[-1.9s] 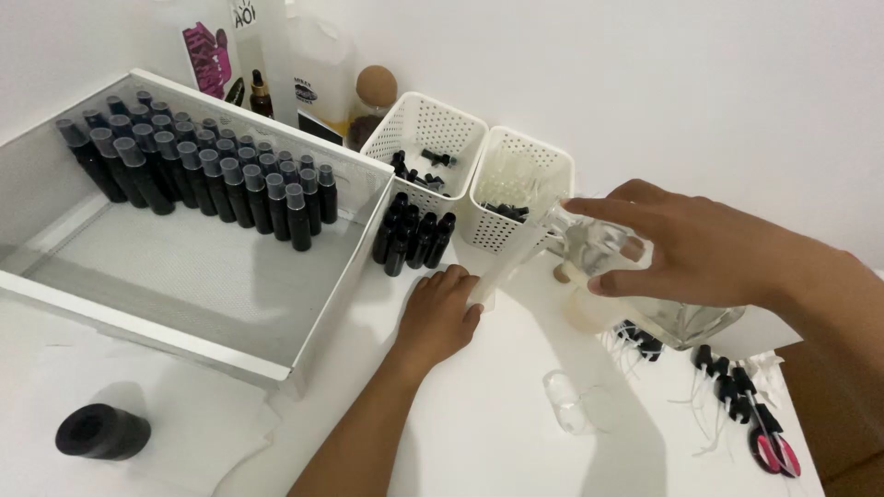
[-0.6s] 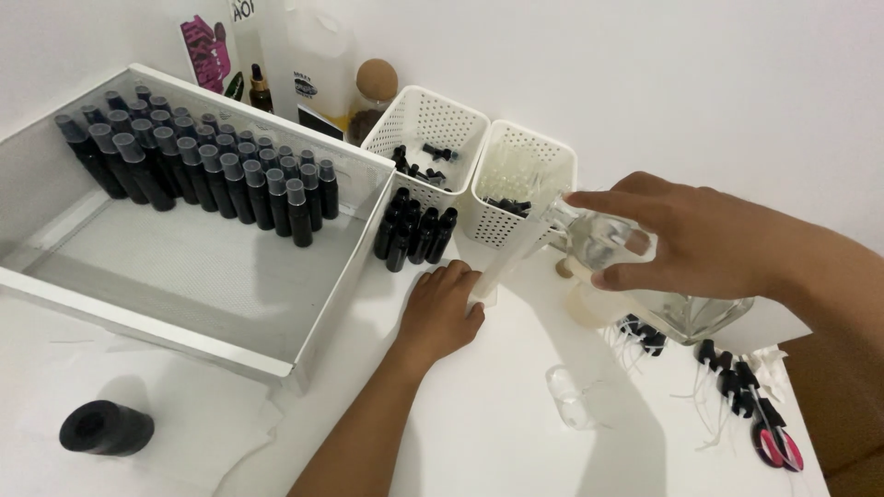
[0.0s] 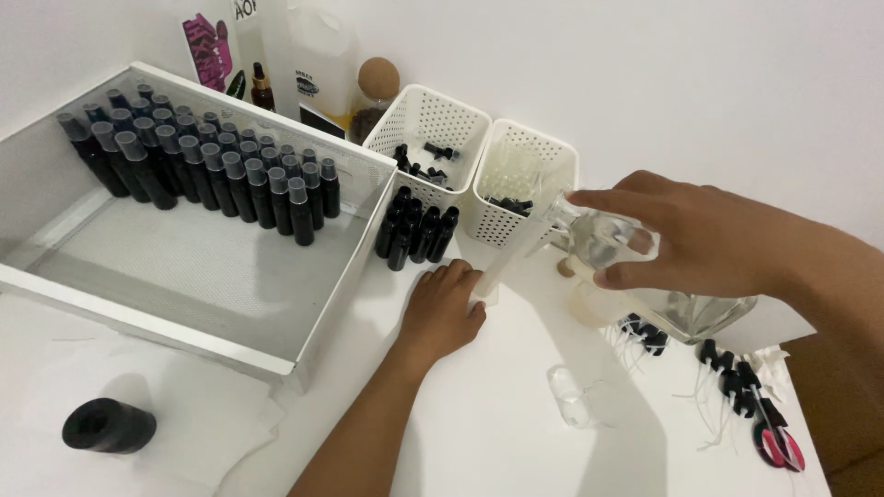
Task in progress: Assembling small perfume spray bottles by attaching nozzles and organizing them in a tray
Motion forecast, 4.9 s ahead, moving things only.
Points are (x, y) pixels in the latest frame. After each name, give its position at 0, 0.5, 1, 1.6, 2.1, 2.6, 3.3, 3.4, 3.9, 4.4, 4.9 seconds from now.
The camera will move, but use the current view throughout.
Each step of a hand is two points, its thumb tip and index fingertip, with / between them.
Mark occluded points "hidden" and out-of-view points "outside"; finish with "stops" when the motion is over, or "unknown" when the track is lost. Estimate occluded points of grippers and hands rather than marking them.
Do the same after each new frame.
clear glass bottle: (653, 273) (654, 273) (655, 272) (654, 273) (651, 273) (651, 272) (651, 274) (651, 273) (615, 282) (548, 283) (549, 271)
right hand: (603, 280)/(569, 195) (602, 279)/(570, 195) (601, 279)/(567, 195) (602, 281)/(568, 196) (601, 279)/(569, 195) (602, 278)/(568, 195) (601, 280)/(569, 194) (603, 278)/(569, 196) (578, 289)/(569, 200) (535, 299)/(582, 239) (552, 285)/(607, 222)

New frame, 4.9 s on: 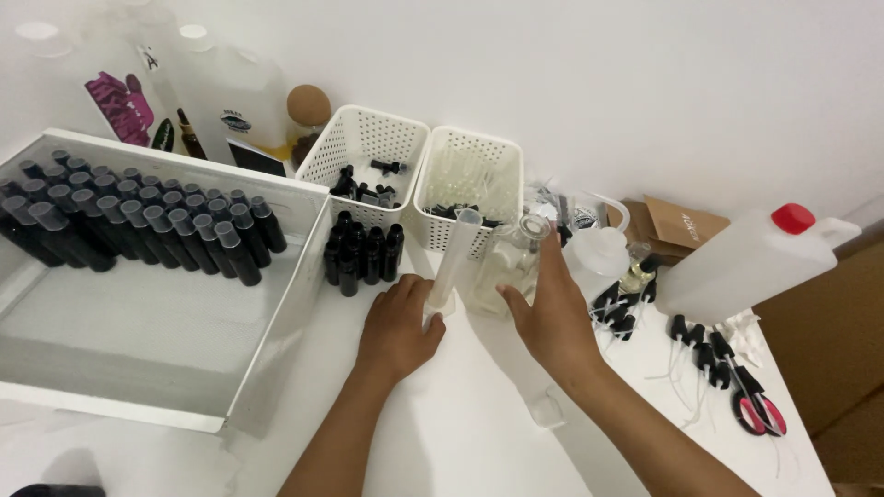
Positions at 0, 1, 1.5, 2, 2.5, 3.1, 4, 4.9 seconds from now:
plastic squeeze wash bottle: (595, 262) (632, 267) (575, 283) (584, 281) (606, 282) (610, 282) (609, 282) (603, 283)
right hand: (505, 287)/(549, 216) (616, 284)/(654, 234) (559, 318)/(590, 258) (570, 310)/(607, 258) (588, 305)/(631, 259) (598, 304)/(633, 258) (596, 306)/(632, 259) (591, 306)/(625, 255)

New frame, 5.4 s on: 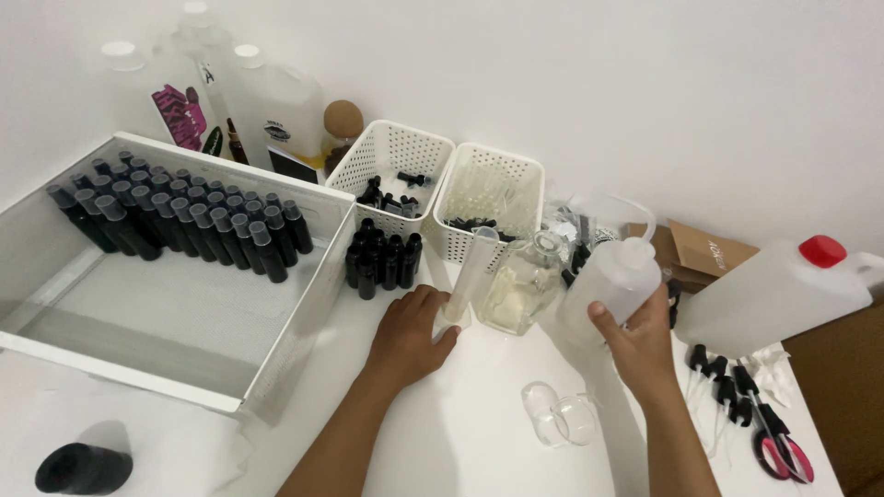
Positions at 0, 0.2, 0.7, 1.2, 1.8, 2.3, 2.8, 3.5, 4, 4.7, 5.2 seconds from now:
plastic squeeze wash bottle: (608, 291) (590, 294) (510, 313) stops
clear graduated cylinder: (468, 276) (468, 276) (468, 276) (468, 276) (481, 270) (615, 234) (528, 259) (527, 255) stops
small glass beaker: (558, 416) (558, 416) (558, 416) (529, 370) (428, 265) (446, 267) (453, 270) stops
left hand: (451, 328)/(447, 301) (448, 325)/(447, 295) (432, 301)/(441, 289) (475, 369)/(460, 298) (418, 294)/(397, 258) (446, 292)/(418, 256) (454, 295)/(427, 258) (453, 298)/(433, 259) stops
right hand: (597, 304)/(632, 271) (574, 309)/(614, 275) (688, 290)/(690, 271) (545, 399)/(555, 350) (469, 268)/(494, 245) (660, 196)/(640, 145) (523, 261)/(518, 230) (515, 252)/(507, 227) (510, 249)/(503, 228) stops

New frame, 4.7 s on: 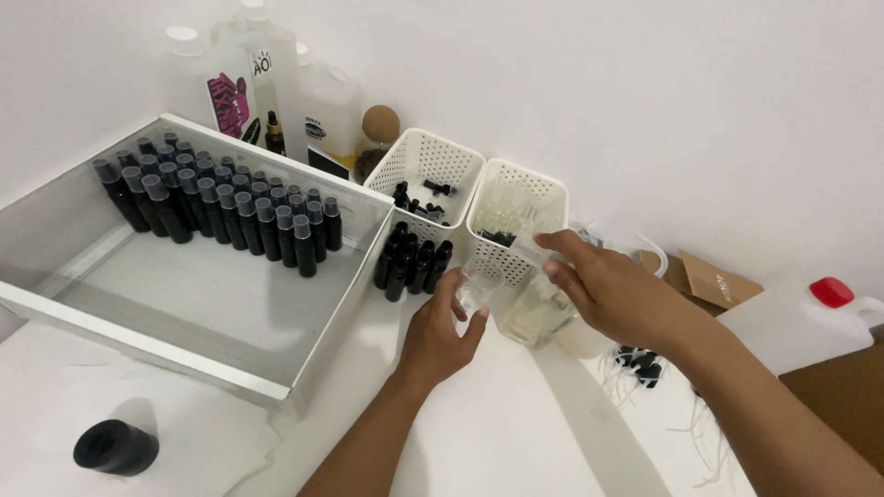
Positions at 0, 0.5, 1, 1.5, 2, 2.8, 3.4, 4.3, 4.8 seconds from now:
clear graduated cylinder: (566, 272) (565, 269) (568, 267) (570, 263) (573, 259) (570, 260) (543, 287) (503, 276) (505, 261)
small glass beaker: (477, 284) (478, 285) (478, 286) (477, 286) (478, 286) (482, 290) (481, 292) (451, 283) (457, 284)
left hand: (480, 312)/(462, 273) (482, 313)/(464, 275) (484, 314)/(463, 273) (485, 314)/(465, 274) (485, 315)/(466, 273) (487, 318)/(468, 276) (486, 319)/(469, 274) (463, 308)/(437, 270) (470, 310)/(448, 268)
right hand: (549, 266)/(542, 249) (549, 264)/(541, 245) (555, 260)/(549, 244) (559, 264)/(555, 245) (564, 258)/(559, 241) (562, 261)/(557, 243) (536, 291)/(528, 277) (507, 270)/(528, 246) (533, 257)/(579, 215)

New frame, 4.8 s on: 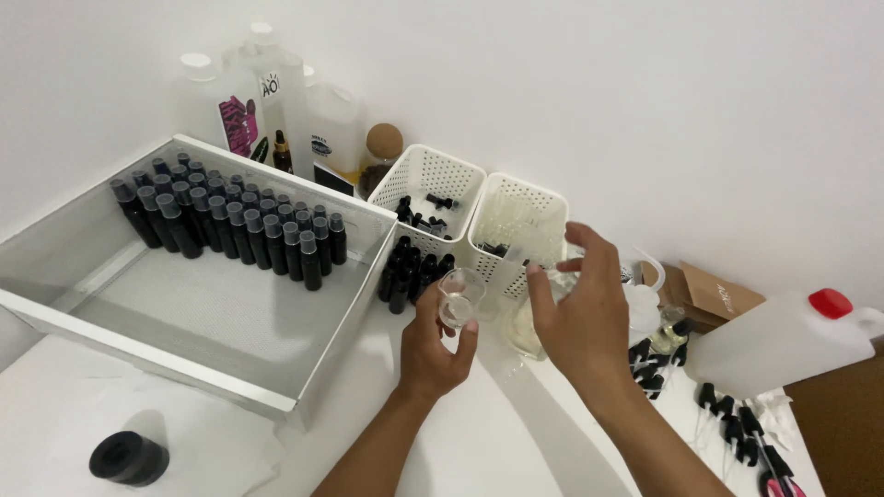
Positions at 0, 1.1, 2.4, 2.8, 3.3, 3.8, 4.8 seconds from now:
small glass beaker: (460, 297) (554, 289) (551, 289) (556, 224) (544, 215) (543, 211) (537, 202)
small black perfume bottle: (399, 291) (390, 277) (460, 295) (483, 256) (500, 252) (503, 248) (502, 244)
left hand: (473, 323)/(452, 282) (402, 306)/(401, 300) (464, 311)/(459, 277) (483, 271)/(483, 233) (502, 267)/(500, 230) (506, 261)/(505, 226) (503, 260)/(502, 225)
right hand: (534, 271)/(577, 230) (536, 313)/(569, 265) (541, 307)/(553, 262) (558, 253)/(560, 195) (555, 242)/(548, 187) (559, 233)/(546, 186) (560, 229)/(536, 184)

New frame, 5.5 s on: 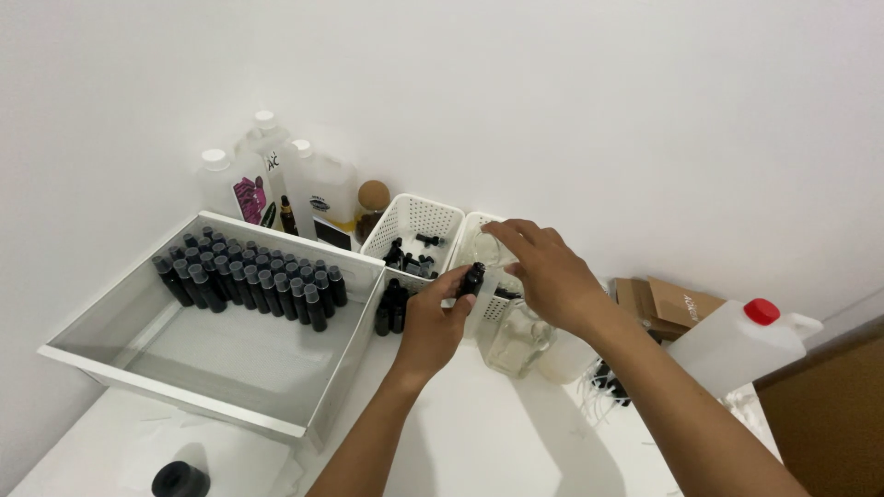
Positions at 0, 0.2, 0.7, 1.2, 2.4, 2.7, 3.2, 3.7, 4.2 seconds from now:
small glass beaker: (490, 247) (490, 247) (486, 245) (485, 246) (459, 242) (453, 240) (489, 252) (517, 419) (514, 408)
small black perfume bottle: (471, 282) (471, 283) (467, 280) (469, 282) (448, 277) (441, 277) (434, 275) (437, 290) (434, 302)
left hand: (471, 297)/(469, 266) (471, 298)/(470, 267) (468, 294)/(469, 264) (468, 294)/(468, 266) (448, 291)/(449, 264) (438, 289)/(441, 263) (435, 289)/(431, 262) (442, 306)/(434, 279) (438, 317)/(430, 289)
right hand: (514, 270)/(488, 232) (513, 272)/(488, 233) (511, 268)/(482, 231) (513, 268)/(485, 234) (518, 268)/(450, 230) (503, 264)/(435, 233) (488, 273)/(516, 221) (506, 454)/(545, 405) (706, 424)/(715, 414)

